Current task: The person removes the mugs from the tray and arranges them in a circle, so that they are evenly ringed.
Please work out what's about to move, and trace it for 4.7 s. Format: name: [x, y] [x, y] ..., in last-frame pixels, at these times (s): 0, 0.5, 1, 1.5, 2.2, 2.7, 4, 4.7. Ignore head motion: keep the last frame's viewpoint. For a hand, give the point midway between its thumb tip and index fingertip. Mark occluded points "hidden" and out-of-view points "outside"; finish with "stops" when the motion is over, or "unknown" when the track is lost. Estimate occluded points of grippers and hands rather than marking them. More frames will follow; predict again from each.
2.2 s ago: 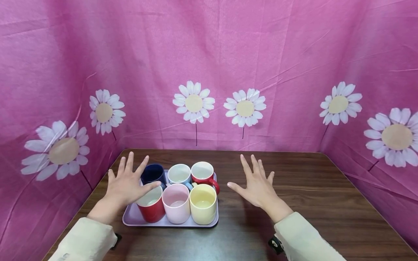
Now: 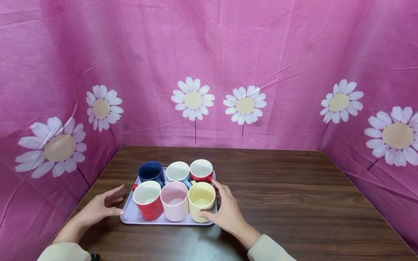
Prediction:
yellow mug: [202, 202] [202, 202] [202, 202] [202, 202] [212, 200] [230, 200] [253, 184] [257, 172]
right hand: [207, 198] [205, 199] [205, 198] [205, 198] [217, 196] [236, 197] [260, 179] [264, 167]

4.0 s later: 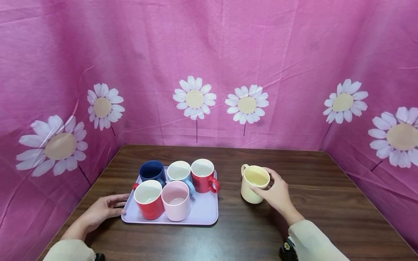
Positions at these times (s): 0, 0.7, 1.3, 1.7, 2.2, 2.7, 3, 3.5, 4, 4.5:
yellow mug: [255, 184] [259, 172] [264, 168] stops
right hand: [262, 179] [266, 167] [270, 163] [271, 164] [271, 165] [274, 169] [273, 176] [260, 186] [240, 192] [219, 199]

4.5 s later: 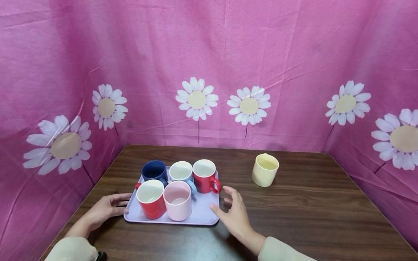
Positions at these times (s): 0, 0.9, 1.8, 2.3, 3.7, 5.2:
pink mug: [178, 201] [178, 201] [178, 201] [177, 201] [195, 204] [269, 208]
right hand: [221, 199] [195, 200] [179, 196] [178, 197] [198, 202] [276, 204]

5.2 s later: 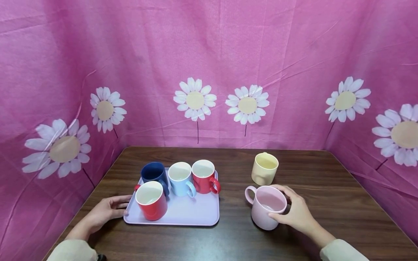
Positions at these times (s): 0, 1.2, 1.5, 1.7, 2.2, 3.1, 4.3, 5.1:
pink mug: [268, 207] [297, 190] [296, 184] [295, 181] [293, 178] [288, 178] stops
right hand: [275, 204] [308, 184] [306, 178] [305, 176] [301, 173] [296, 173] [299, 188] [266, 196]

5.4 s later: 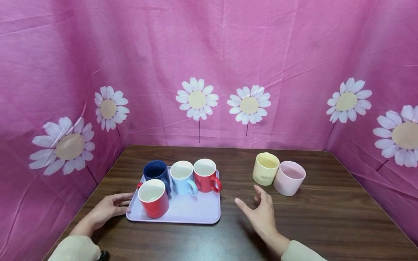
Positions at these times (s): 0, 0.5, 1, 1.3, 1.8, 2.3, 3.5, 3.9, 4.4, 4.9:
red mug with white interior: [153, 199] [153, 199] [153, 199] [153, 199] [153, 199] [153, 199] [153, 199] [154, 200] [157, 198] [165, 191]
right hand: [250, 195] [221, 199] [199, 204] [188, 205] [171, 201] [161, 196] [152, 194] [154, 196] [157, 192] [166, 184]

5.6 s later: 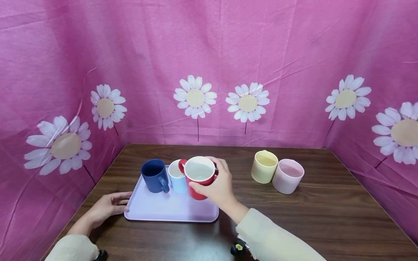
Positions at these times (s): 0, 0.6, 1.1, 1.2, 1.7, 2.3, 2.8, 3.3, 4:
red mug with white interior: [200, 178] [231, 176] [243, 180] [243, 182] [244, 180] [243, 176] [245, 173] stops
right hand: [201, 172] [235, 169] [247, 175] [248, 175] [249, 174] [247, 170] [249, 170] [251, 168] [255, 172]

